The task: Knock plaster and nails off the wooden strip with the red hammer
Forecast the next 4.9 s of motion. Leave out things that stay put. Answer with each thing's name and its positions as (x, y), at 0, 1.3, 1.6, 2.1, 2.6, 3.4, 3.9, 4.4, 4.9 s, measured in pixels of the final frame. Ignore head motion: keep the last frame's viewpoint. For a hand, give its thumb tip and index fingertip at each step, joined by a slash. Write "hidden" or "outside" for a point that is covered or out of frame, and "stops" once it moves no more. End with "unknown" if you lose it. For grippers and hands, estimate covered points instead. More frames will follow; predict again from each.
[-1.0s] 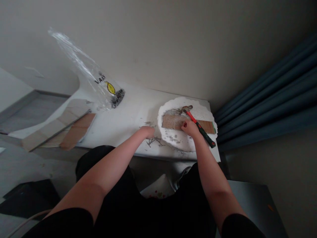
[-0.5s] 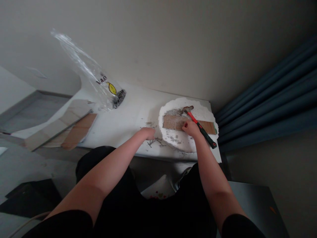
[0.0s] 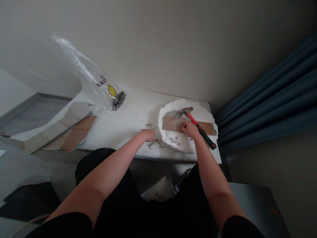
left hand: (155, 141)/(154, 137) (156, 142)/(155, 138) (156, 143)/(155, 138) (156, 143)/(155, 139) (156, 143)/(155, 138) (156, 142)/(155, 138) (156, 142)/(155, 137) (155, 125)/(154, 124) (156, 134)/(155, 137)

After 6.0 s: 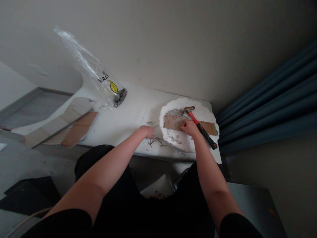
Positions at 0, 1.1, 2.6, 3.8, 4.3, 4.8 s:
small metal nail: hidden hidden (169, 126) (182, 127) stops
left hand: (154, 140)/(154, 135) (155, 139)/(155, 134) (169, 130)/(168, 130) (156, 139)/(155, 135) stops
right hand: (183, 127)/(183, 127) (184, 126)/(182, 127) (168, 126)/(172, 129) (183, 127)/(182, 128) stops

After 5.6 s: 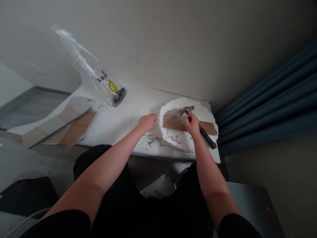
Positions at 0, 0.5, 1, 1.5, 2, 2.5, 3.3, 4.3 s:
small metal nail: hidden (168, 125) (180, 126) (180, 126) (180, 126) (180, 126) (181, 126) hidden
left hand: (157, 122)/(157, 120) (166, 126)/(165, 127) (151, 134)/(151, 133) (153, 137)/(153, 133) (155, 138)/(153, 134) (155, 138)/(153, 134) (157, 139)/(156, 134) (154, 127)/(152, 127)
right hand: (183, 120)/(184, 121) (172, 123)/(174, 123) (181, 126)/(180, 128) stops

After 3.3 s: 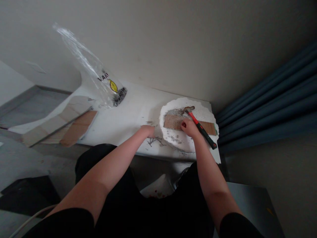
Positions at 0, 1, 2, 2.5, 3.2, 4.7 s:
left hand: (157, 139)/(157, 133) (155, 127)/(153, 127) (153, 138)/(153, 132) (154, 138)/(154, 133) (155, 139)/(154, 134) (171, 127)/(171, 127)
right hand: (182, 126)/(181, 127) (182, 125)/(181, 126) (180, 127)/(180, 127) (180, 126)/(180, 127) (180, 125)/(180, 126) (171, 124)/(173, 126)

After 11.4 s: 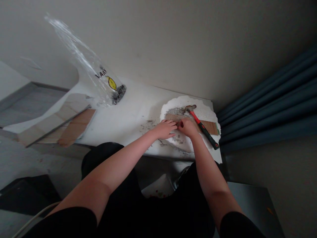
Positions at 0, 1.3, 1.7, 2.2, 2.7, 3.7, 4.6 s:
left hand: (175, 135)/(177, 130) (174, 135)/(177, 129) (174, 135)/(177, 129) (174, 135)/(179, 129) (175, 135)/(178, 130) (149, 133)/(150, 130) (154, 140)/(155, 136)

